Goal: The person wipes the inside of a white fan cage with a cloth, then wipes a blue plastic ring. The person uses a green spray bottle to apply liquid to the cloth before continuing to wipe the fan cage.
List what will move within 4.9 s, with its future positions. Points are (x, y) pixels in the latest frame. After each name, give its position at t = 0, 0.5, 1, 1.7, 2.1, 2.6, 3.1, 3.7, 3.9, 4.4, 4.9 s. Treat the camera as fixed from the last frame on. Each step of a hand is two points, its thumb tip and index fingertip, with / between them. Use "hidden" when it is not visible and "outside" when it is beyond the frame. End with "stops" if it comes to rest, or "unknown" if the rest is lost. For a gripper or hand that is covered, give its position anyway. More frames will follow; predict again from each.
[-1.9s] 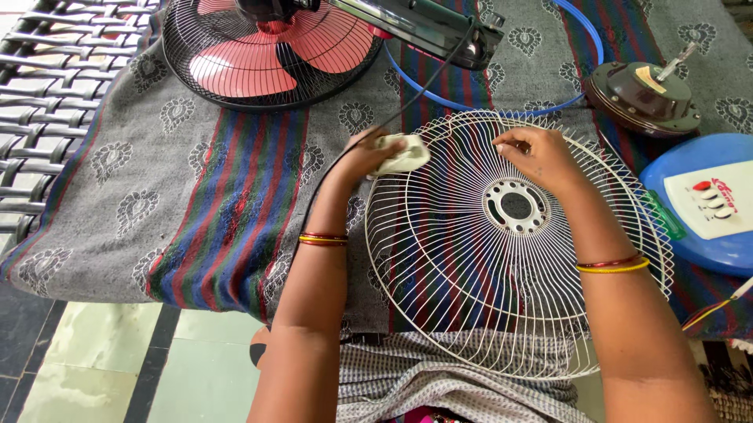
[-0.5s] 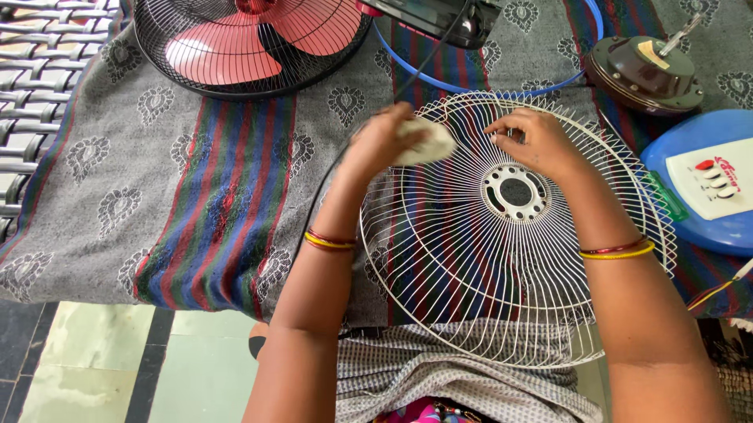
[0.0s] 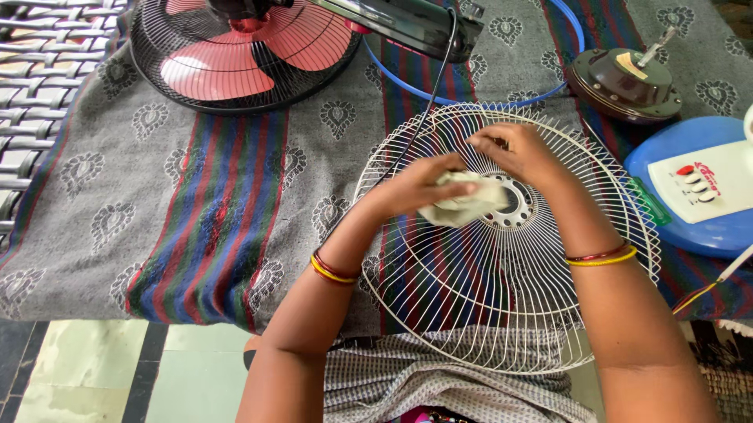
off-white cleaning cloth: (464, 200) (471, 128) (465, 107) (446, 106) (577, 125) (664, 269) (595, 141) (402, 238) (455, 251) (453, 234) (471, 268)
white wire fan cage: (506, 229) (506, 229) (496, 231) (491, 230) (494, 229) (490, 233) (459, 169) (458, 170) (472, 164) (458, 169) (463, 167)
left hand: (463, 181)/(461, 166) (450, 147)/(441, 125) (406, 135)/(396, 122) (407, 135)/(399, 122) (407, 134)/(401, 124) (386, 128)/(383, 140) (333, 109)/(338, 120) (338, 111)/(337, 122) (347, 111)/(345, 130) (346, 108)/(343, 123) (343, 107)/(344, 124)
right hand: (475, 139)/(469, 139) (491, 132)/(488, 111) (454, 127)/(449, 114) (428, 149)/(426, 133) (586, 139)/(594, 136) (651, 276)/(656, 269) (593, 150)/(602, 155) (405, 284)/(400, 267) (468, 293)/(474, 273) (432, 280)/(439, 266) (464, 291)/(483, 289)

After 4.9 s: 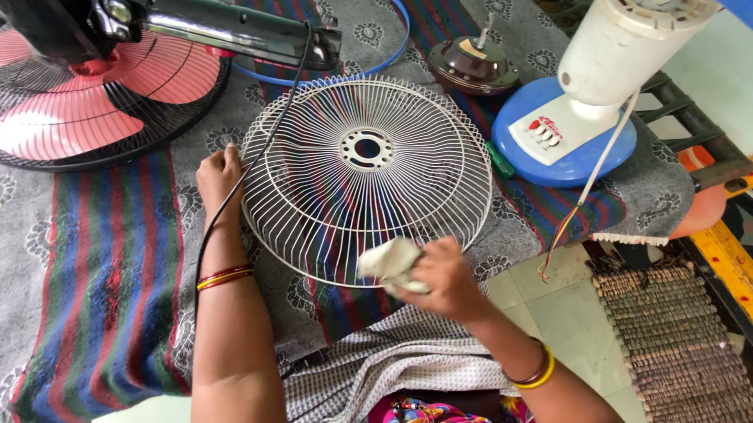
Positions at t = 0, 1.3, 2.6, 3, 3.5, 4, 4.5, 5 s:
off-white cleaning cloth: (393, 264) (433, 212) (368, 250) (460, 213) (414, 251) (408, 134) (368, 138) (365, 125)
left hand: (230, 145)/(236, 161) (220, 150)/(234, 168) (224, 153)/(232, 165) (225, 152)/(228, 162) (226, 152)/(223, 161) (307, 161)/(292, 143) (306, 161)/(298, 155) (302, 159)/(295, 153)
right hand: (393, 288)/(409, 280) (444, 219)/(435, 205) (379, 273)/(368, 265) (461, 228)/(456, 212) (423, 255)/(417, 248) (417, 137)/(412, 118) (369, 145)/(367, 131) (351, 136)/(354, 125)

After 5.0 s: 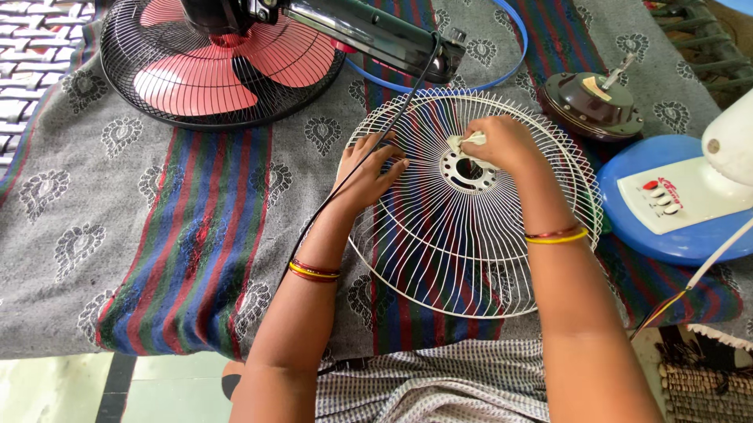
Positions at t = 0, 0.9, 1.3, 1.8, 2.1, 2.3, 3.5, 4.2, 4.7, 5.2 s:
off-white cleaning cloth: (473, 146) (524, 162) (510, 163) (522, 179) (508, 171) (517, 191) (509, 180) (511, 179) (514, 182) (511, 171)
right hand: (457, 153)/(461, 143) (503, 163)/(503, 151) (491, 163)/(489, 155) (498, 176)/(496, 165) (494, 173)/(495, 164) (499, 188)/(498, 179) (496, 180)/(495, 170) (496, 179)/(496, 170) (493, 181)/(492, 169) (494, 169)/(494, 155)

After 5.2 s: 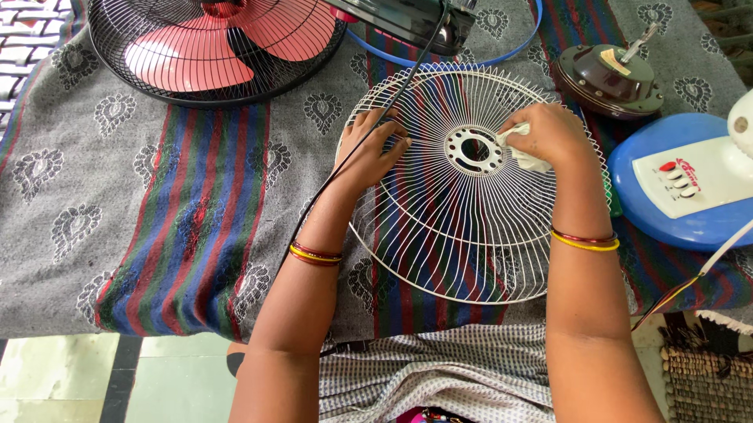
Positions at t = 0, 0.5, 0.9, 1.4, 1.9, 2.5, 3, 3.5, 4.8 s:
off-white cleaning cloth: (521, 148) (516, 153) (520, 150) (506, 140) (521, 147) (519, 147) (505, 142) (486, 123) (416, 137)
left hand: (409, 144)/(401, 135) (410, 143)/(401, 136) (409, 143)/(401, 135) (410, 142)/(401, 135) (409, 143)/(400, 135) (410, 143)/(402, 136) (410, 143)/(402, 136) (412, 144)/(402, 136) (371, 119)/(352, 106)
right hand: (502, 146)/(503, 130) (492, 150)/(501, 136) (498, 145)/(501, 134) (490, 136)/(497, 125) (500, 133)/(507, 129) (500, 136)/(500, 127) (492, 133)/(492, 124) (481, 131)/(479, 123) (423, 143)/(406, 121)

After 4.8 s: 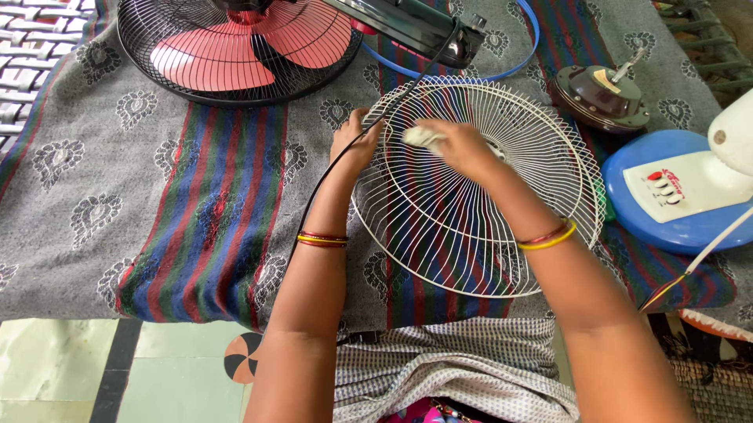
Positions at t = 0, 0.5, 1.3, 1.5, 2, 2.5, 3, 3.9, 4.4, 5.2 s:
off-white cleaning cloth: (425, 139) (537, 263) (618, 259) (636, 270) outside outside (569, 50) (473, 125) (481, 166) (564, 94)
white wire fan cage: (478, 181) (501, 188) (516, 194) (537, 201) (694, 226) hidden outside outside outside (554, 8)
blue plastic ring: (445, 26) (445, 26) (445, 26) (445, 26) (445, 26) (445, 26) (445, 26) (445, 26) (441, 68) (447, 100)
left hand: (382, 121)/(363, 109) (424, 147)/(409, 110) (379, 121)/(364, 116) (377, 115)/(369, 120) (401, 123)/(407, 132) (426, 153)/(419, 141) (431, 169)/(428, 153) (428, 169)/(424, 161) (423, 156)/(422, 126) (434, 178)/(424, 170)
right hand: (432, 144)/(417, 123) (556, 275)/(525, 263) (631, 229)/(614, 220) (669, 241)/(648, 225) outside outside (556, 27)/(555, 19) (469, 90)/(457, 71) (455, 154)/(453, 151) (546, 63)/(556, 58)

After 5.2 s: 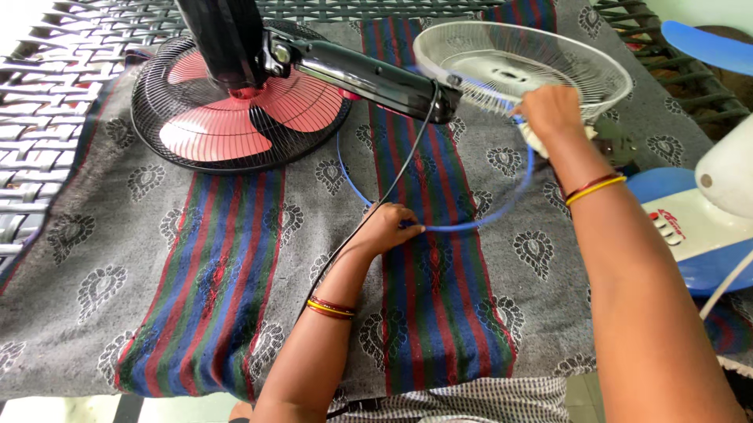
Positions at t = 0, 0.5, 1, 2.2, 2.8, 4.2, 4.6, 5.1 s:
off-white cleaning cloth: (544, 139) (458, 183) (434, 242) (477, 196) (500, 182) (514, 184) (458, 196) (432, 202)
white wire fan cage: (520, 68) (567, 73) stops
blue plastic ring: (433, 150) (429, 165) (429, 156) (421, 150) (426, 148) (416, 157) stops
left hand: (423, 231)/(413, 223) (419, 252)/(412, 240) (416, 233)/(415, 223) (402, 219)/(391, 213) (413, 213)/(397, 210) (436, 226)/(425, 227) (435, 227)/(427, 229) (440, 233)/(437, 229)
right hand: (523, 112)/(532, 107) (462, 136)/(463, 146) (422, 216)/(425, 217) (462, 187)/(482, 202) (507, 163)/(494, 178) (526, 168)/(509, 176) (479, 183)/(479, 196) (446, 200)/(453, 211)

